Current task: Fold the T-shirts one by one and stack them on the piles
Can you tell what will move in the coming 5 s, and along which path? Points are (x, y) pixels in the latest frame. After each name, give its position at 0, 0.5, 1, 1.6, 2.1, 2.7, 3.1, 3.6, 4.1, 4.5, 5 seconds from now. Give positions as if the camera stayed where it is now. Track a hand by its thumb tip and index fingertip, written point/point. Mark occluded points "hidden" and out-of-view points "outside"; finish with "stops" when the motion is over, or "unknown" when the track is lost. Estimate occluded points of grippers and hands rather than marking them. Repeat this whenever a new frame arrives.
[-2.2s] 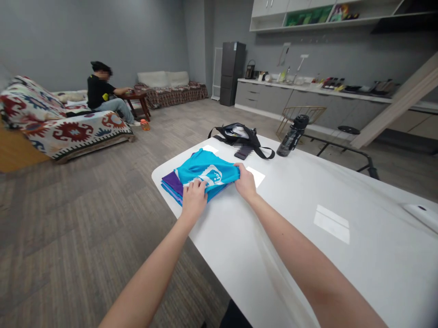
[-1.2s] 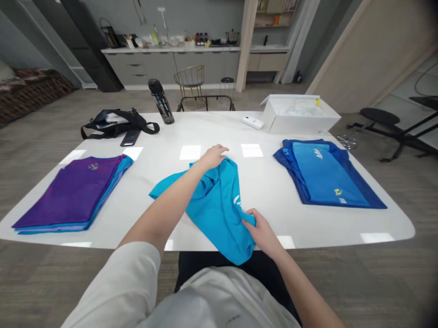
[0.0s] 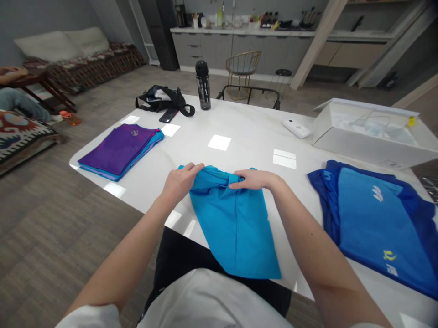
turquoise T-shirt with white print: (229, 217) (224, 216) (229, 208) (228, 217) (225, 220) outside (214, 204) (226, 186) (222, 188) (224, 185) (230, 175)
left hand: (194, 171)/(202, 167) (202, 163)/(206, 162) (202, 184)/(203, 176) (198, 164)/(203, 165) (185, 161)/(192, 159) outside/(5, 166) (205, 82)/(197, 84) (223, 127)/(220, 129) (201, 136)/(204, 136) (195, 130)/(193, 132) (204, 123)/(204, 120)
right hand: (231, 188)/(232, 183) (231, 177)/(238, 170) (288, 167)/(286, 163) (232, 202)/(233, 180) (279, 183)/(272, 178) unknown

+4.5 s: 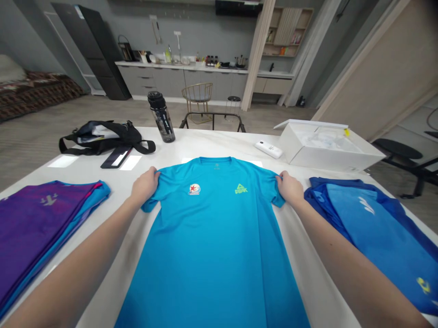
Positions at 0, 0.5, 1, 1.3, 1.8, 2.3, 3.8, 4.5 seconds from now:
turquoise T-shirt with white print: (216, 241) (219, 224) (219, 218) (219, 221) (223, 240) (224, 253) (219, 242) (205, 256)
left hand: (159, 173)/(157, 175) (171, 161)/(170, 157) (208, 155)/(203, 150) (217, 178)/(212, 166) (210, 227)/(205, 208) (185, 292)/(174, 259) outside/(324, 309) outside/(273, 323)
right hand: (278, 176)/(280, 178) (275, 161)/(274, 157) (230, 155)/(235, 151) (228, 176)/(231, 167) (245, 222)/(248, 204) (286, 293)/(288, 257) (285, 173)/(290, 171) (256, 141)/(259, 139)

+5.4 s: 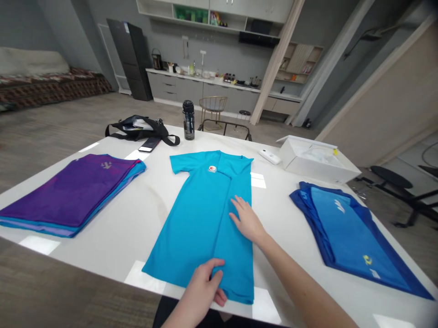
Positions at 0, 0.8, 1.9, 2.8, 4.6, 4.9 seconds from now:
turquoise T-shirt with white print: (212, 217) (216, 219) (224, 204) (207, 208) (224, 213) (223, 217)
left hand: (228, 266)/(225, 263) (243, 203)/(244, 191) (236, 159)/(233, 154) (174, 166)/(169, 167) (187, 220)/(189, 214) (189, 239)/(192, 233)
right hand: (232, 213)/(232, 200) (238, 325)/(236, 286) (242, 255)/(244, 223) (173, 156)/(175, 162) (227, 153)/(229, 153) (232, 159)/(234, 152)

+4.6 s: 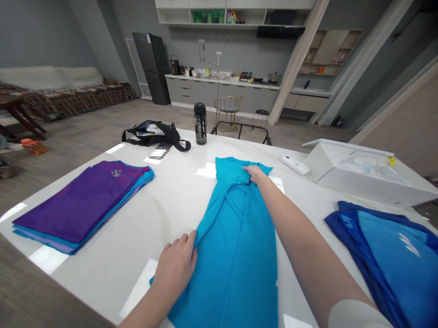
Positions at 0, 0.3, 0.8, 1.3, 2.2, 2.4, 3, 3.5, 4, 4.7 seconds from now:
turquoise T-shirt with white print: (236, 237) (235, 245) (238, 253) (239, 252) (245, 267) (246, 268) (243, 252) (246, 255) (245, 268) (256, 243)
left hand: (190, 245)/(194, 237) (189, 281)/(194, 270) (209, 320)/(218, 306) outside/(217, 321) outside outside (247, 242)/(248, 222) outside outside (243, 264)/(240, 259)
right hand: (242, 161)/(244, 161) (247, 169)/(250, 159) (230, 234)/(229, 226) (223, 317)/(230, 292) outside outside outside/(222, 292) outside outside (279, 281)/(263, 269)

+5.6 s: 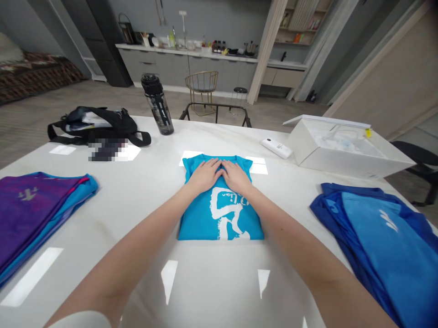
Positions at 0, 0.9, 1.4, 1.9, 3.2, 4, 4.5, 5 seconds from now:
turquoise T-shirt with white print: (220, 202) (222, 199) (222, 196) (222, 198) (224, 230) (222, 199) hidden hidden
left hand: (217, 168)/(221, 160) (201, 162)/(201, 161) (201, 156)/(206, 148) (217, 176)/(217, 164) (192, 228)/(190, 219) (205, 162)/(200, 163) (229, 173)/(216, 161) unknown
right hand: (225, 168)/(222, 161) (240, 165)/(243, 165) (242, 158)/(244, 154) (228, 174)/(232, 164) (256, 232)/(262, 214) (237, 165)/(240, 163) (306, 170)/(296, 170) unknown

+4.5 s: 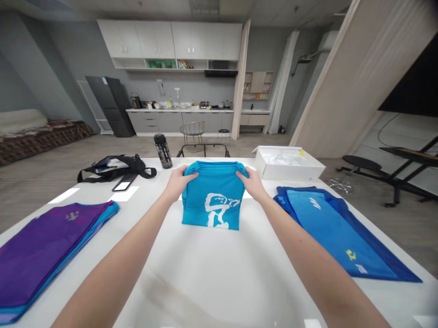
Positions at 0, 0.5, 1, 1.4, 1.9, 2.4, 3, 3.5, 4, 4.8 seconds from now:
turquoise T-shirt with white print: (213, 195) hidden (375, 237) (336, 226) (322, 224) (324, 234) stops
purple T-shirt: (45, 246) (45, 246) (45, 246) (45, 246) (45, 246) (45, 246) (40, 247) (52, 231) (161, 229) (209, 260)
left hand: (200, 173)/(196, 172) (318, 209)/(295, 196) (319, 202)/(315, 196) (290, 194)/(284, 187) (280, 205)/(283, 197) (189, 214)/(194, 209) (62, 245)/(68, 241) (53, 245)/(66, 235) (71, 233)/(80, 222) (210, 221)/(213, 199)
right hand: (237, 171)/(237, 173) (400, 188)/(382, 179) (364, 193)/(360, 190) (332, 195)/(334, 189) (310, 204)/(312, 197) (207, 216)/(206, 214) (118, 232)/(117, 231) (83, 231)/(70, 229) (161, 222)/(159, 227) (217, 217)/(211, 213)

